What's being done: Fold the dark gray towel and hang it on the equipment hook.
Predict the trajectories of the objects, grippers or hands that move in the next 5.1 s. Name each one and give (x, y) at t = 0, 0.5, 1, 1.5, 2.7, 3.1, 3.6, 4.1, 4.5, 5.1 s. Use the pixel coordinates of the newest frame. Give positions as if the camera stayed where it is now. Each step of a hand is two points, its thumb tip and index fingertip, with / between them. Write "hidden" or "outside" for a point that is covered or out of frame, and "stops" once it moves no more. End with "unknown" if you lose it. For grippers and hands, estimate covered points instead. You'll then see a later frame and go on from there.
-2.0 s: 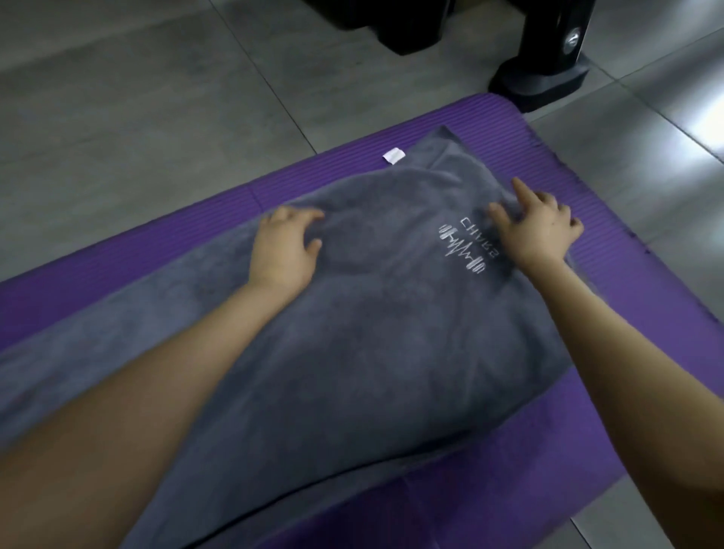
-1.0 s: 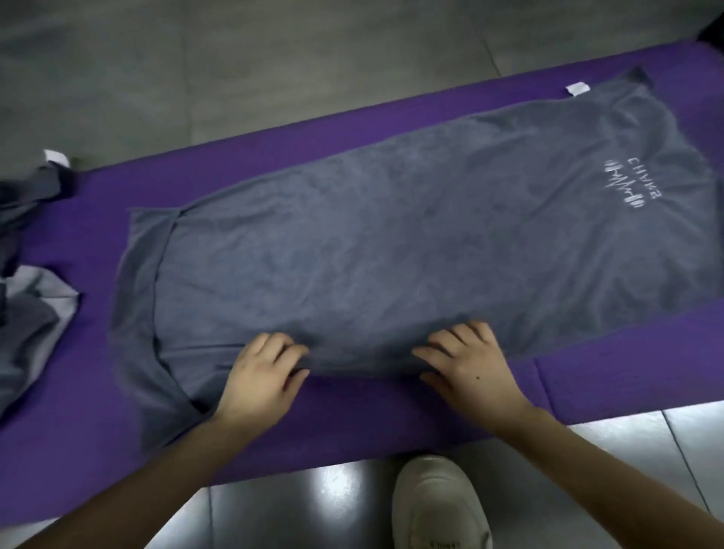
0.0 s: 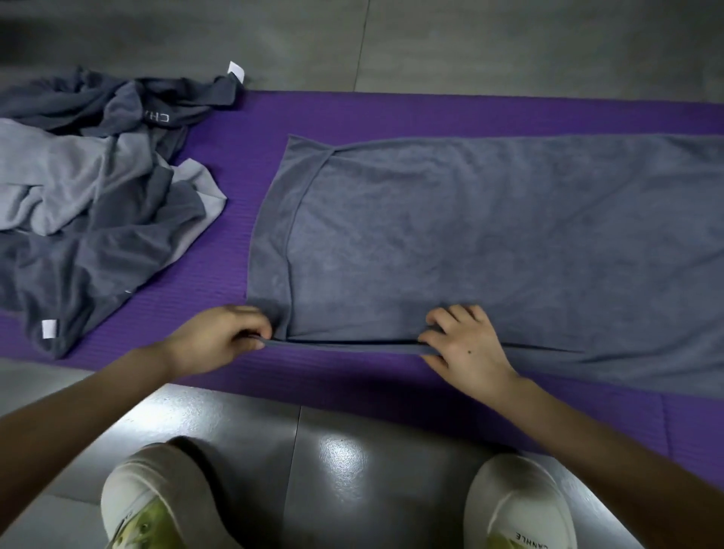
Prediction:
dark gray towel with white logo: (532, 255) (528, 262) (498, 269) (494, 282) (527, 262) (547, 263) (560, 247) (584, 261) (601, 257) (651, 259)
left hand: (263, 344)/(269, 335) (286, 285)/(282, 287) (289, 221)/(279, 221) (310, 165)/(313, 164) (291, 312)/(278, 312) (337, 286)/(327, 285) (625, 351)/(619, 345) (637, 350)/(643, 343) (705, 338)/(688, 329) outside
right hand: (425, 355)/(427, 342) (416, 334)/(405, 333) (407, 266)/(412, 242) (406, 265)/(411, 238) (431, 288)/(432, 278) (515, 312)/(512, 301) outside outside outside outside

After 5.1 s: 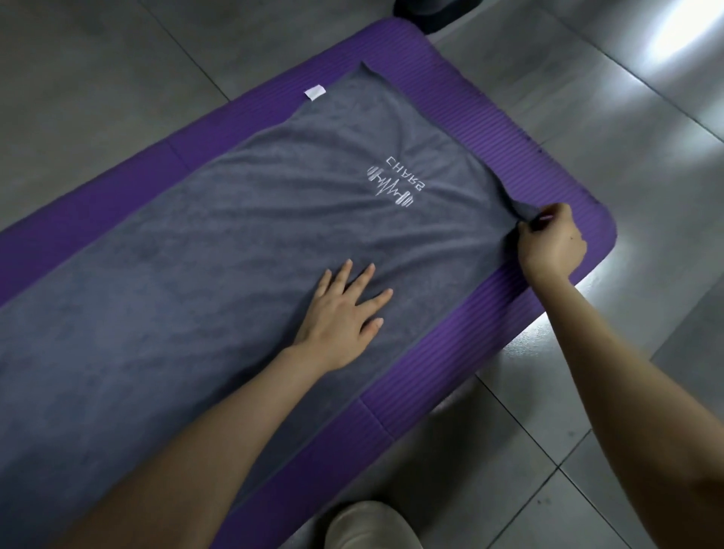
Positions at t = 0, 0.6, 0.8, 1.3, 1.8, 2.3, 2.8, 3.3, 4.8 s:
dark gray towel with white logo: (243, 289) (176, 343) (130, 386) (143, 399) (136, 404) (139, 409) (88, 433) outside outside
left hand: (383, 313)/(391, 281) (228, 290)/(247, 294) (173, 359)/(192, 364) (204, 334)/(208, 336) (228, 344)/(227, 355) (243, 351)/(239, 356) (159, 401)/(137, 382) outside outside
right hand: (527, 222)/(542, 218) (363, 254)/(376, 253) (283, 401)/(287, 400) (204, 169)/(219, 150) (290, 271)/(284, 257) (261, 233)/(276, 235) (184, 203)/(146, 194) (7, 330)/outside outside

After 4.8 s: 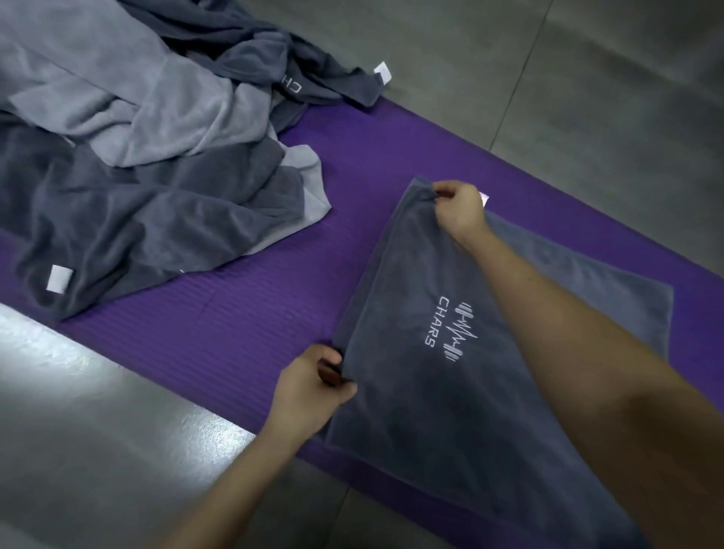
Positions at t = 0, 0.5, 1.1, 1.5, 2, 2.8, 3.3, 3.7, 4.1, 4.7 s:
dark gray towel with white logo: (498, 362) (494, 363) (500, 371) (500, 371) (495, 365) (460, 351) (451, 344) (446, 338) (435, 333) (426, 335)
left hand: (354, 380)/(343, 363) (313, 378)/(309, 356) (429, 351)/(427, 318) (499, 299)/(500, 276) (502, 275)/(504, 248) (387, 368)/(396, 372) (419, 369)/(420, 368) (436, 379)/(433, 366) (363, 365)/(359, 353) (341, 378)/(323, 370)
right hand: (442, 203)/(431, 193) (448, 232)/(446, 194) (558, 457)/(562, 427) (602, 429)/(605, 408) (628, 476)/(654, 479) (443, 400)/(444, 395) (490, 237)/(504, 248) (510, 243)/(506, 246) (453, 189)/(458, 196) (511, 271)/(522, 280)

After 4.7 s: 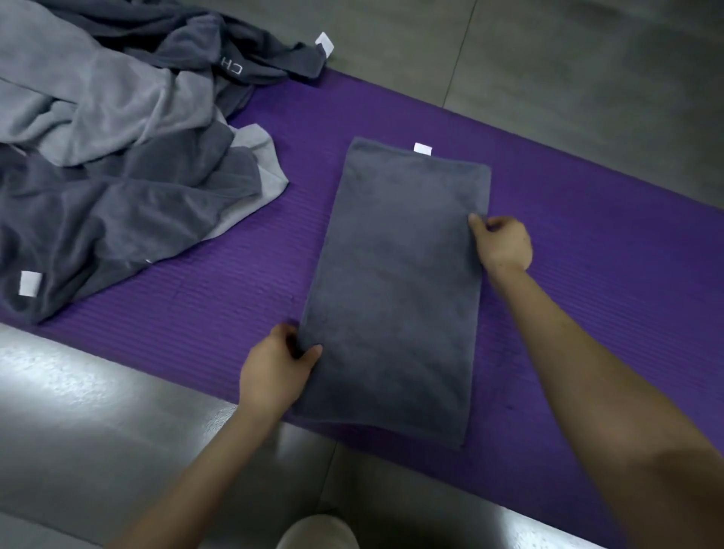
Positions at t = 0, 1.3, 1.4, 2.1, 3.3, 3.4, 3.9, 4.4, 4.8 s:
dark gray towel with white logo: (396, 289) (447, 328) (438, 341) (443, 325) (468, 340) (489, 342) (473, 326) (470, 348) (458, 318)
left hand: (317, 340)/(300, 335) (347, 387)/(344, 378) (325, 377)/(328, 383) (333, 243)/(330, 243) (476, 350)/(455, 330) (487, 342)/(461, 329) (509, 294)/(504, 283) (484, 280)/(485, 269) (437, 290)/(448, 213)
right hand: (474, 217)/(488, 226) (570, 402)/(560, 394) (548, 432)/(541, 427) (552, 305)/(562, 310) (498, 333)/(485, 323) (513, 320)/(499, 316) (576, 305)/(536, 284) (555, 275)/(578, 243) (493, 299)/(517, 230)

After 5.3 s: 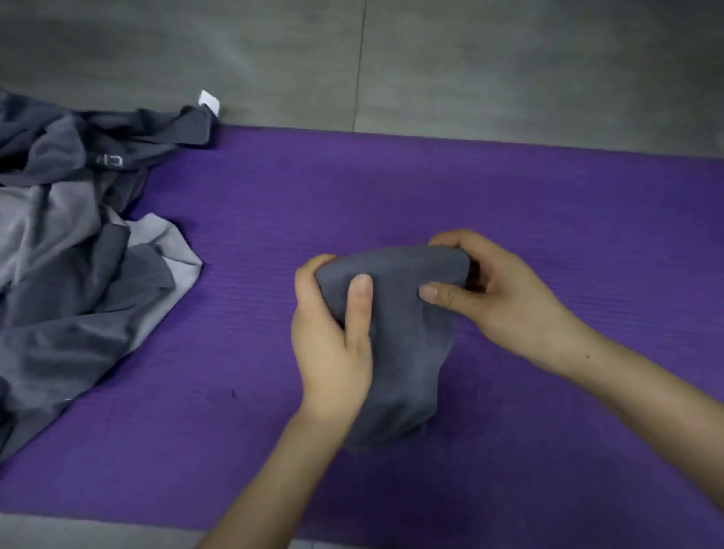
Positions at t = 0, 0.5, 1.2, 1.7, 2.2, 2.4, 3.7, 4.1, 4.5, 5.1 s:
dark gray towel with white logo: (394, 334) outside hidden hidden hidden hidden hidden hidden hidden hidden
left hand: (362, 274)/(346, 264) (613, 318)/(537, 269) unknown
right hand: (420, 290)/(419, 263) outside unknown

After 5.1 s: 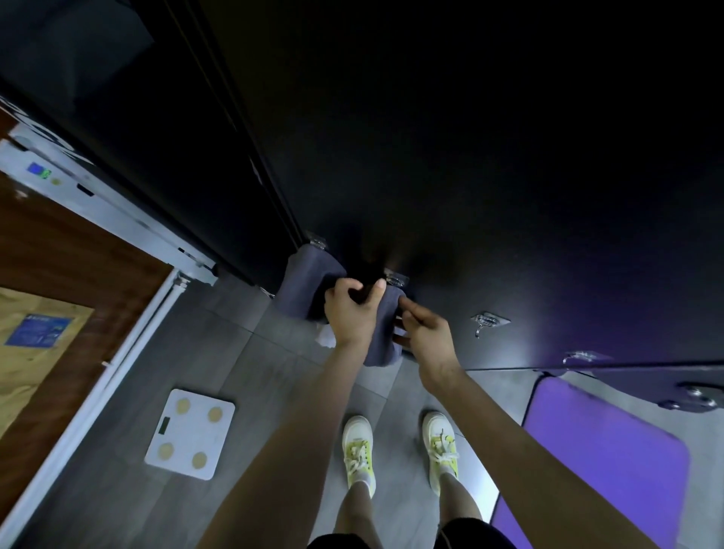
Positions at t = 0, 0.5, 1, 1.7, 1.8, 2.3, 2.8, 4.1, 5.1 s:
dark gray towel with white logo: (381, 326) (383, 323) (383, 327) (406, 369) (406, 369) hidden hidden hidden hidden
left hand: (379, 282)/(364, 290) (380, 298)/(378, 288) (377, 298)/(371, 285) (637, 474)/(643, 478) outside outside outside unknown
right hand: (406, 320)/(399, 303) (401, 319)/(396, 299) (404, 334)/(399, 306) outside outside outside outside outside outside

